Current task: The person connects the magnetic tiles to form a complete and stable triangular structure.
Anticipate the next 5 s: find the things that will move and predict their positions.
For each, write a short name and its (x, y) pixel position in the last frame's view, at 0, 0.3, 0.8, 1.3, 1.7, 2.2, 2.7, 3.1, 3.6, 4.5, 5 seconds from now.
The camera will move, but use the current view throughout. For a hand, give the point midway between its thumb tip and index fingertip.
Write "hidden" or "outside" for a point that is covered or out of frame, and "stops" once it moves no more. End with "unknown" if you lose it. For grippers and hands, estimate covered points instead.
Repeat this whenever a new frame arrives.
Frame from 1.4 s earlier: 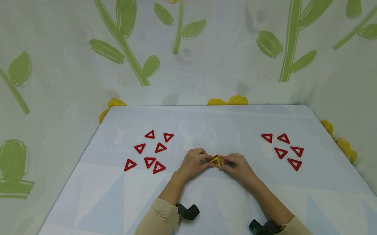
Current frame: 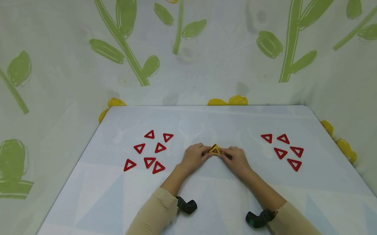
yellow and red magnetic tile pyramid: (215, 150) (215, 147) (214, 140) (213, 137) (213, 133) (213, 129) (213, 126) stops
left hand: (210, 152) (210, 149) (210, 141) (210, 137) (209, 134) (207, 130) (208, 127) (206, 126) (204, 130) (191, 144) (176, 149)
right hand: (218, 153) (218, 150) (217, 143) (217, 138) (216, 135) (217, 131) (217, 129) (217, 128) (222, 133) (242, 147) (257, 149)

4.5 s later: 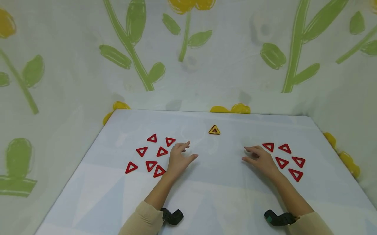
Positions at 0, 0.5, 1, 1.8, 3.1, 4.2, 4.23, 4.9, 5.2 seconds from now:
red triangular magnetic tile: (159, 171) (159, 171) (159, 171) (159, 171) (167, 175) (180, 169) (181, 169) (186, 167) (190, 166)
red triangular magnetic tile: (282, 163) (282, 163) (282, 163) (280, 163) (268, 166) (253, 169) (253, 169) (247, 168) (243, 169)
left hand: (192, 149) (178, 153) (164, 163) (158, 173) (166, 177) (179, 170) (179, 170) (184, 168) (188, 167)
right hand: (243, 154) (258, 157) (278, 158) (281, 166) (270, 167) (255, 171) (254, 171) (248, 171) (244, 171)

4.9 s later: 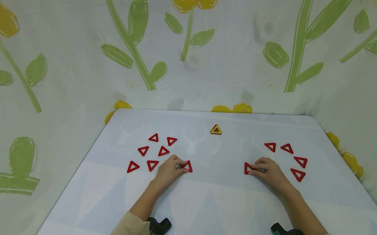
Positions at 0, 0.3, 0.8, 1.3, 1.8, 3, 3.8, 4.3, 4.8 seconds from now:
red triangular magnetic tile: (188, 167) (191, 166) (196, 165) (201, 165) (204, 165) (213, 165) stops
red triangular magnetic tile: (249, 168) (245, 169) (239, 168) (235, 168) (229, 167) (220, 166) stops
left hand: (186, 168) (190, 167) (194, 166) (199, 165) (203, 165) (211, 165) (211, 165) (205, 165) (188, 166)
right hand: (251, 171) (246, 171) (240, 171) (235, 170) (229, 169) (220, 167) stops

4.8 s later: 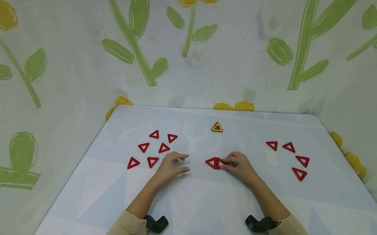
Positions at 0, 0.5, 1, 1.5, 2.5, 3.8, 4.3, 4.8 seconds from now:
red triangular magnetic tile: (152, 161) (152, 161) (152, 161) (153, 162) (158, 164) (173, 167) (181, 169) (188, 170)
left hand: (188, 163) (167, 162) (151, 162) (150, 165) (154, 166) (169, 169) (177, 171) (184, 171)

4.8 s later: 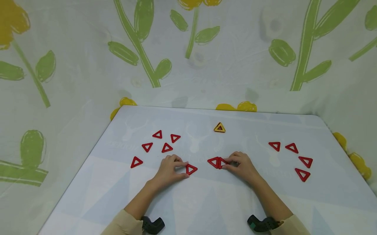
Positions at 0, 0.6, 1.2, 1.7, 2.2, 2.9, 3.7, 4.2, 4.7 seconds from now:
red triangular magnetic tile: (191, 170) (200, 171) (207, 170) (209, 169) stops
left hand: (187, 171) (196, 171) (203, 170) (205, 168) (206, 167) (207, 168) (195, 162) (179, 152) (165, 146)

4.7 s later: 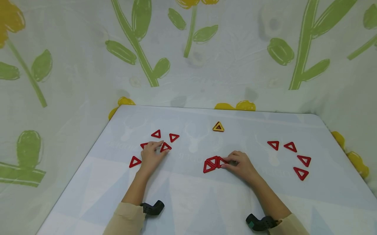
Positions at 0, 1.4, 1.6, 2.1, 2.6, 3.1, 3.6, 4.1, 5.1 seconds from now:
red triangular magnetic tile: (166, 148) (170, 150) (172, 150) (175, 151) (180, 152) (181, 152) (181, 153) (182, 154) (189, 153)
left hand: (164, 146) (167, 150) (168, 151) (172, 153) (176, 155) (177, 153) (177, 153) (178, 154) (185, 154)

